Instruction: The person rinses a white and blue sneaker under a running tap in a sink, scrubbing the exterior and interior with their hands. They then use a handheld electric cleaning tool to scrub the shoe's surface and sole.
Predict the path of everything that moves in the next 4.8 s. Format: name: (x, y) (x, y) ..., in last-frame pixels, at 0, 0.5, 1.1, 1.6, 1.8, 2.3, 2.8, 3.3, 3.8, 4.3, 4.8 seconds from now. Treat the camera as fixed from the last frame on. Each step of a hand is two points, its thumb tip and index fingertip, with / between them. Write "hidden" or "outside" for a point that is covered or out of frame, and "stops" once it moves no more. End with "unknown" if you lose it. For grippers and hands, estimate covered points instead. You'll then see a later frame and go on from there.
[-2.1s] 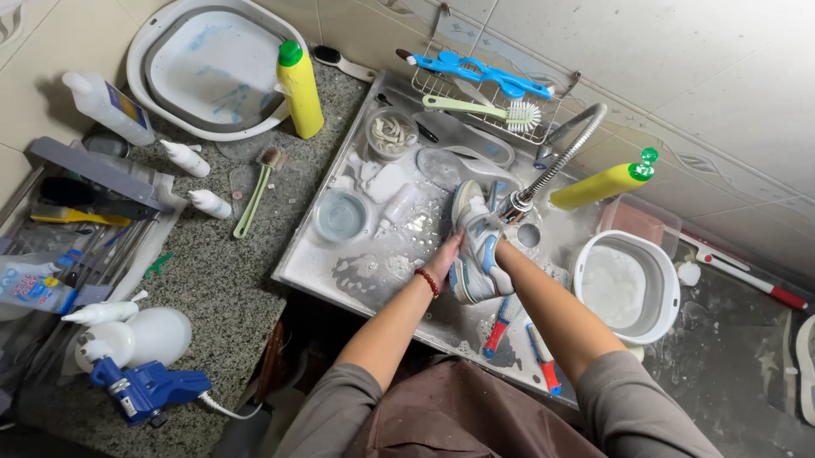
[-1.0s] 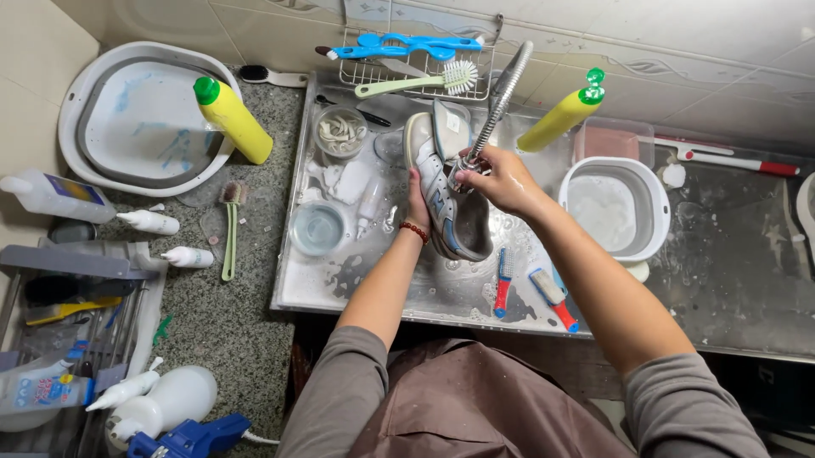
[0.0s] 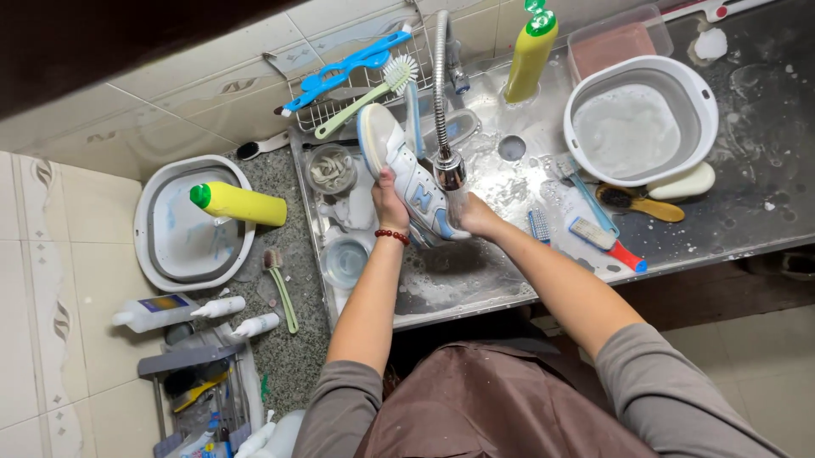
white and blue sneaker: (410, 178) (413, 183) (418, 193) (423, 212) (420, 206) (412, 212) (415, 211) (416, 207) (421, 204) (433, 207) (470, 199)
left hand: (380, 171)/(399, 175) (391, 164)/(401, 166) (388, 166)/(409, 171) (398, 174)/(407, 187) (399, 166)/(401, 179) (379, 173)/(397, 186) (390, 173)/(402, 188) (389, 176)/(399, 182) (400, 166)/(413, 172) (403, 173)/(427, 176) (434, 178)/(444, 178)
right hand: (448, 215)/(446, 210) (444, 202)/(447, 216) (443, 206)/(440, 212) (455, 202)/(451, 213) (445, 219)/(438, 219) (445, 213)/(447, 211) (448, 215)/(442, 208) (448, 205)/(445, 215) (441, 238)/(440, 237) (454, 229)/(450, 228) (499, 157)/(479, 161)

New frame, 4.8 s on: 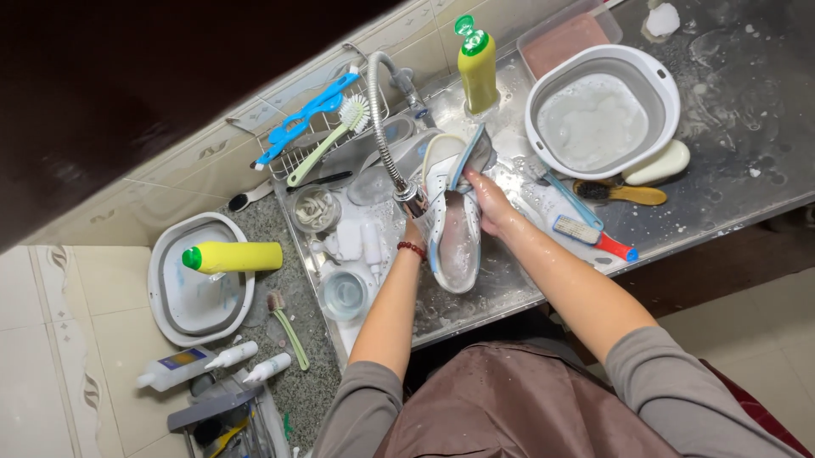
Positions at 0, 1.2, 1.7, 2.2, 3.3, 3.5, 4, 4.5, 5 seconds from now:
white and blue sneaker: (452, 210) (491, 206) (489, 211) (487, 217) (499, 211) (499, 217) (500, 218) (508, 207) (517, 203)
left hand: (416, 195)/(426, 192) (471, 220)/(459, 239) (457, 216)/(456, 217) (461, 213)/(460, 217) (468, 219)/(466, 223) (470, 220)/(467, 222) (468, 209)/(471, 215) (478, 223)/(473, 225) (473, 221)/(470, 218)
right hand: (465, 168)/(450, 174) (496, 143)/(519, 144) (480, 162)/(517, 156) (476, 175)/(515, 170) (512, 171)/(537, 153) (512, 171)/(537, 153) (503, 176)/(527, 154) (506, 169)/(533, 153) (507, 221)/(532, 197)

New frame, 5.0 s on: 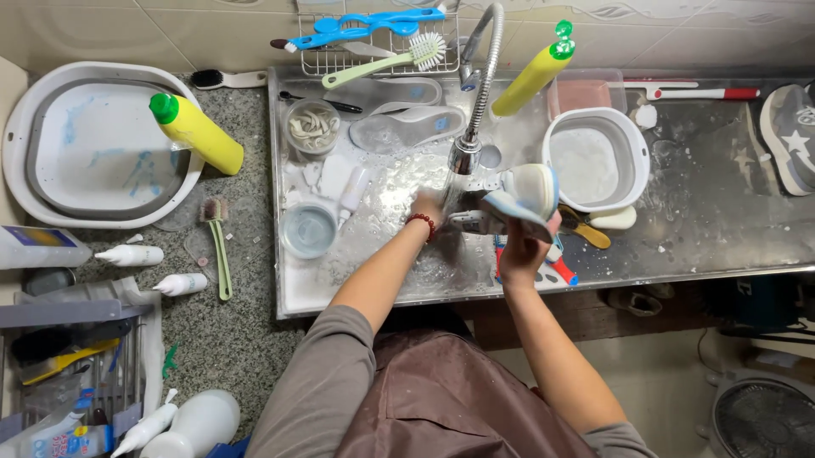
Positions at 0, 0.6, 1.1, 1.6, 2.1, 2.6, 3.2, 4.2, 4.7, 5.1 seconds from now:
white and blue sneaker: (503, 204) (520, 214) (491, 232) (503, 233) (510, 227) (503, 223) (514, 225) (494, 218) (490, 228) (480, 217)
left hand: (439, 208)/(436, 204) (449, 209)/(450, 206) (468, 182)/(485, 178) (429, 193)/(446, 174) (425, 193)/(439, 174) (421, 191)/(432, 185) (439, 220)/(440, 215) (444, 231)/(439, 220) (449, 226)/(441, 221) (445, 216)/(430, 220)
right hand: (517, 213)/(542, 201) (548, 209)/(597, 186) (468, 290)/(452, 282) (560, 259)/(566, 245) (585, 242)/(568, 224) (573, 232)/(557, 223) (585, 213)/(566, 208) (547, 167)/(537, 169) (546, 167)/(535, 175) (527, 149)/(517, 153)

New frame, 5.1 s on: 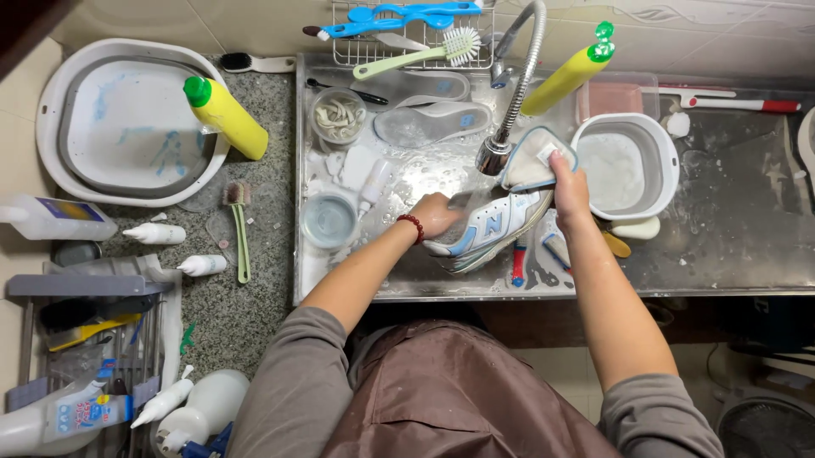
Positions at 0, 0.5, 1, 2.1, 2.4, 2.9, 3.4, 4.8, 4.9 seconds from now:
white and blue sneaker: (502, 219) (493, 214) (519, 203) (478, 191) (476, 173) (454, 175) (441, 164) (461, 210) (459, 204)
left hand: (465, 215)/(449, 217) (456, 195)/(467, 199) (469, 223)/(461, 209) (458, 185)/(463, 177) (466, 192)/(446, 163) (435, 173)/(450, 179) (455, 181)/(412, 153) (442, 203)/(468, 206) (438, 200)/(463, 202)
right hand: (557, 154)/(545, 157) (561, 141)/(543, 143) (579, 134)/(565, 144) (520, 174)/(526, 164) (470, 215)/(480, 190) (470, 208)/(469, 192) (450, 200)/(444, 189) (495, 208)/(494, 199) (484, 232)/(482, 226)

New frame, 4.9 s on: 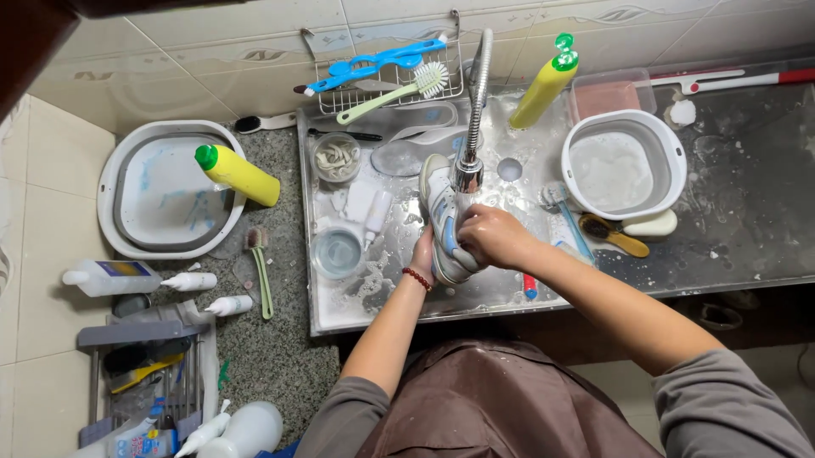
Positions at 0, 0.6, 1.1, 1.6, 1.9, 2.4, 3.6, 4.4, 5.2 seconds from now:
white and blue sneaker: (447, 223) (445, 208) (447, 219) (443, 210) (440, 205) (433, 206) (416, 212) (400, 203) (399, 192)
left hand: (432, 222)/(456, 221) (423, 212)/(441, 209) (428, 220)/(449, 217) (409, 202)/(435, 194) (406, 199)/(431, 191) (399, 200)/(420, 196) (392, 208)/(405, 204) (381, 210)/(377, 199) (372, 188)/(391, 189)
right hand: (467, 244)/(465, 239) (431, 231)/(424, 220) (416, 215)/(409, 205) (412, 201)/(407, 194) (418, 197)/(413, 192) (421, 211)/(417, 195) (441, 224)/(437, 215) (466, 214)/(464, 208) (434, 221)/(432, 215)

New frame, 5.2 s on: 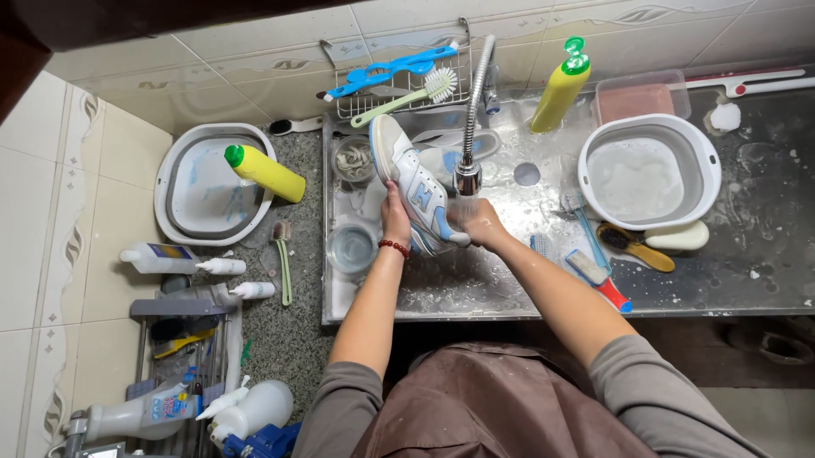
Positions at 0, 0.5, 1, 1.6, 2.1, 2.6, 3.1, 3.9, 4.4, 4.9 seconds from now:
white and blue sneaker: (415, 187) (417, 183) (431, 191) (491, 174) (489, 165) (499, 195) (511, 196) (518, 219) (513, 222) (518, 210)
left hand: (388, 182)/(409, 184) (391, 180)/(412, 186) (400, 181)/(418, 182) (476, 218)/(464, 200) (468, 209)/(469, 198) (472, 215)/(471, 208) (479, 220)/(469, 217) (487, 215)/(487, 211) (482, 203)/(482, 203) (471, 221)/(469, 215)
right hand: (448, 217)/(447, 210) (451, 217)/(453, 223) (459, 213)/(470, 220) (501, 201)/(511, 200) (499, 212)/(511, 197) (527, 145)/(525, 146) (536, 161)/(540, 179) (579, 180)/(571, 181) (567, 183)/(560, 188) (566, 178)/(558, 185)

